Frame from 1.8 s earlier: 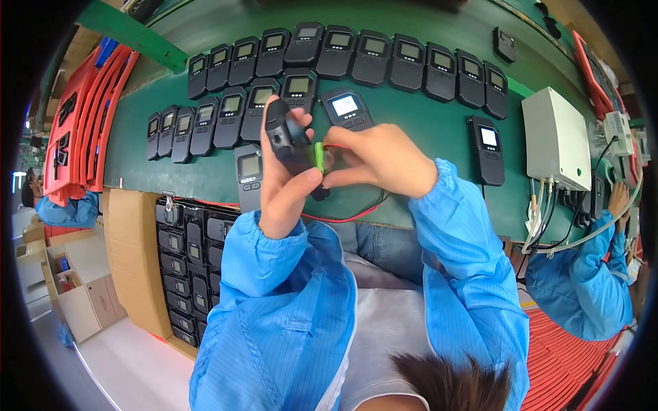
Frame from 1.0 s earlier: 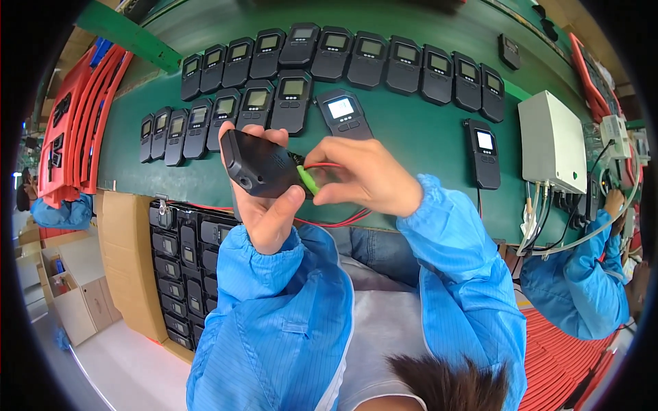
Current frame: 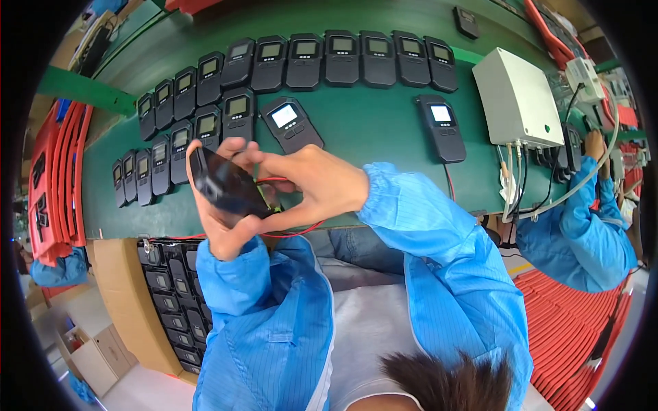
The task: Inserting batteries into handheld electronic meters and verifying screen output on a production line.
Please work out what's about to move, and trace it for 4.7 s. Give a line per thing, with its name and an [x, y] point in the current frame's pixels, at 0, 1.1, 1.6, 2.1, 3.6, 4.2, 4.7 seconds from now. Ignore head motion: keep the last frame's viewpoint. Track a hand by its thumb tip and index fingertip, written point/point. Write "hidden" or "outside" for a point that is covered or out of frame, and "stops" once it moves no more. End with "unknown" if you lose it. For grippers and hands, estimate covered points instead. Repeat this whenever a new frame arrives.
black handheld meter: [231, 185] [257, 175] [273, 168] stops
black handheld meter: [292, 126] [308, 88] [293, 116] [319, 63] hidden hidden hidden
black handheld meter: [218, 205] [218, 205] [218, 205] [218, 205] [218, 205] [213, 206] [237, 130]
yellow-green wired battery pack: hidden hidden hidden hidden [332, 79] [300, 101] [273, 131]
left hand: [259, 219]/[193, 137] [269, 181]/[222, 131] [298, 131]/[287, 100] [324, 55]/[327, 50] outside [228, 215]/[195, 179] [276, 167]/[209, 108]
right hand: [271, 222]/[271, 182] [324, 75]/[302, 82] [314, 97]/[308, 93] [328, 78]/[319, 77] [327, 89]/[312, 84] [309, 107]/[303, 98] [287, 150]/[282, 129]

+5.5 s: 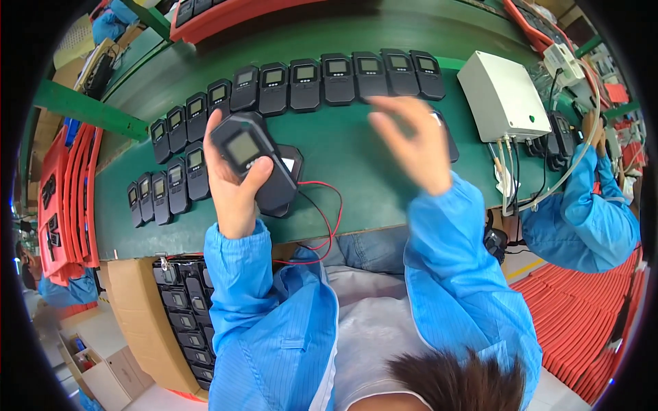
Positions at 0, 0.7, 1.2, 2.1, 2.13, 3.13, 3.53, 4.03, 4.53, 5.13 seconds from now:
black handheld meter: [254, 162] [353, 171] [346, 164] stops
black handheld meter: [446, 136] [369, 81] [356, 93] [359, 93] [359, 93] [319, 30] [329, 35] stops
black handheld meter: [250, 140] [250, 140] [250, 140] [250, 140] [250, 140] [250, 140] [250, 140] [249, 134] [272, 115] [312, 107]
yellow-green wired battery pack: hidden hidden hidden hidden hidden [345, 122] [353, 113] [350, 119] [345, 100] [335, 129]
left hand: [276, 159]/[226, 111] [370, 176]/[334, 124] [359, 169]/[335, 123] outside/[412, 386] outside/[411, 379] [310, 26]/[298, 21] [254, 123]/[238, 112] [264, 146]/[244, 129] [285, 141]/[252, 95] [332, 143]/[299, 81]
right hand: [375, 126]/[375, 100] [373, 76]/[368, 80] [371, 81]/[359, 84] [376, 77]/[361, 81] [376, 77]/[361, 81] [352, 116]/[356, 108] [354, 124]/[371, 112] [356, 126]/[367, 114] [353, 108]/[352, 102] [348, 139]/[343, 127]

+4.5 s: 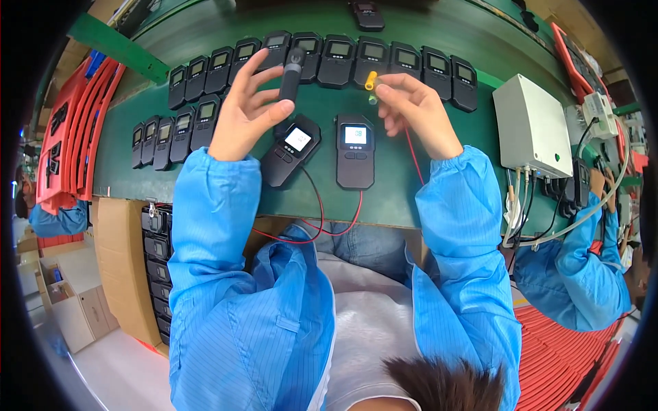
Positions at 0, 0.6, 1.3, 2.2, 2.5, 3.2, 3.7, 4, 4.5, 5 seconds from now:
black handheld meter: [291, 151] [291, 151] [291, 151] [308, 159] stops
black handheld meter: [291, 82] [334, 82] [385, 83] [397, 87] [416, 103] [405, 128] stops
yellow-green wired battery pack: [371, 85] [353, 112] hidden hidden hidden hidden hidden hidden hidden hidden
left hand: [299, 112]/[276, 59] [346, 125]/[328, 55] [309, 157]/[310, 95] [302, 201]/[296, 127] [307, 198]/[299, 122] [298, 146]/[297, 117] [279, 125]/[277, 94] [255, 80]/[245, 54] [283, 97]/[278, 65] [309, 98]/[317, 61]
right hand: [377, 95]/[378, 90] [364, 125]/[362, 112] [380, 87]/[374, 86] [406, 73]/[395, 83] [418, 74]/[409, 73] [418, 80]/[414, 86] [439, 66]/[452, 58] [418, 74]/[444, 55] [416, 77]/[436, 55] [412, 84]/[428, 57]

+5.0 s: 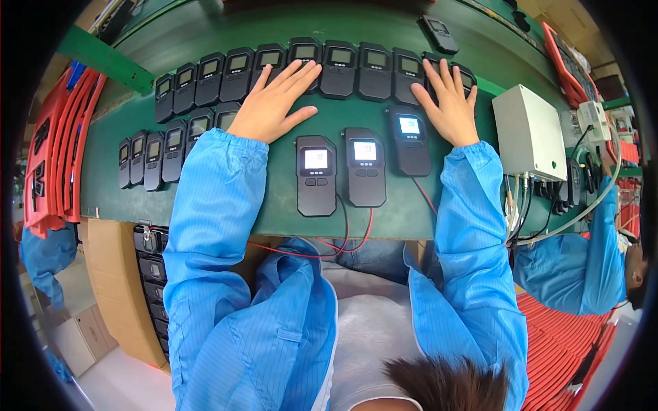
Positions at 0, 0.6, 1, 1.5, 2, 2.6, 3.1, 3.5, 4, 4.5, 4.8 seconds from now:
left hand: [309, 108]/[317, 70] [312, 111]/[319, 75] [383, 364]/[475, 354] outside outside outside/[485, 398] outside outside outside outside outside

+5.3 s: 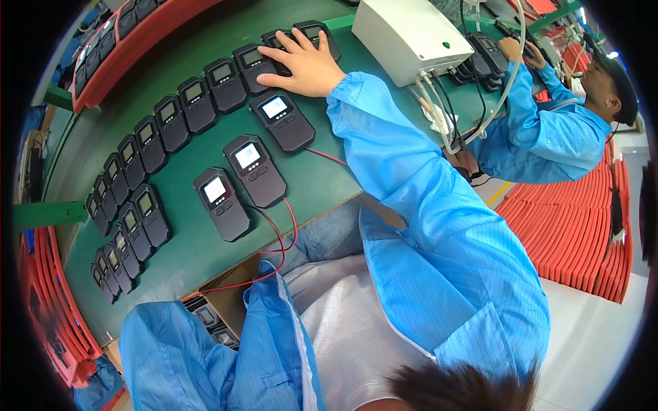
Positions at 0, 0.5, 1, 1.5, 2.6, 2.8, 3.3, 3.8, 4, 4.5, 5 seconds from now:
black handheld meter: [222, 204] [222, 204] [222, 204] [222, 204] [218, 206] [192, 189] [171, 127] [200, 104] [191, 111] [183, 119] [166, 129]
left hand: outside outside outside outside [220, 213]/[206, 168] [195, 179]/[182, 149] [168, 107]/[156, 92] [199, 112]/[203, 104] [195, 114]/[207, 113] [190, 116]/[204, 117] [190, 118]/[197, 115]

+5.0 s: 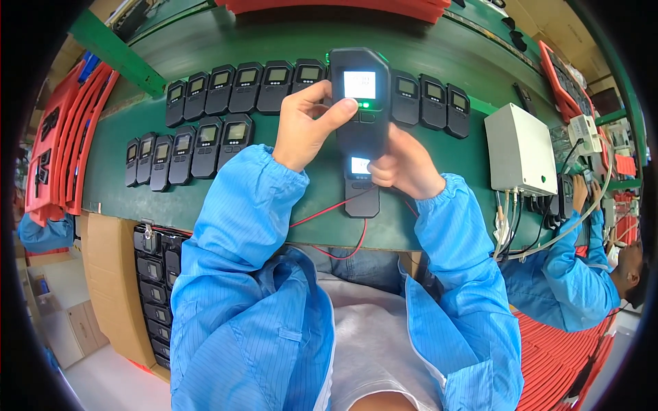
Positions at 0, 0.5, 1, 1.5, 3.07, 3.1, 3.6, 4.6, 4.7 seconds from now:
black handheld meter: [360, 103] [369, 41] [334, 35] [384, 45] stops
black handheld meter: [405, 167] [405, 167] [405, 167] [405, 167] [405, 167] [405, 167] [405, 167] [390, 159] [388, 160]
black handheld meter: [234, 141] [240, 145] [245, 149] [250, 153] [308, 139] [300, 138] [227, 159] [261, 155] [260, 155]
green wired battery pack: hidden [386, 82] [351, 135] [351, 119] [332, 159] [321, 159] hidden hidden hidden
left hand: [356, 103]/[357, 103] [357, 38]/[348, 47] [318, 33]/[308, 24] [251, 167]/[237, 137] [322, 179]/[304, 116] [311, 174]/[300, 118] [234, 158]/[223, 136] [277, 156]/[252, 131] [276, 155]/[251, 131]
right hand: [391, 126]/[365, 143] [391, 118]/[369, 109] [367, 135]/[363, 129] [368, 125]/[365, 116] [380, 142]/[372, 135] [392, 134]/[385, 126] [421, 137]/[424, 138] [399, 171]/[397, 131] [399, 171]/[396, 131]

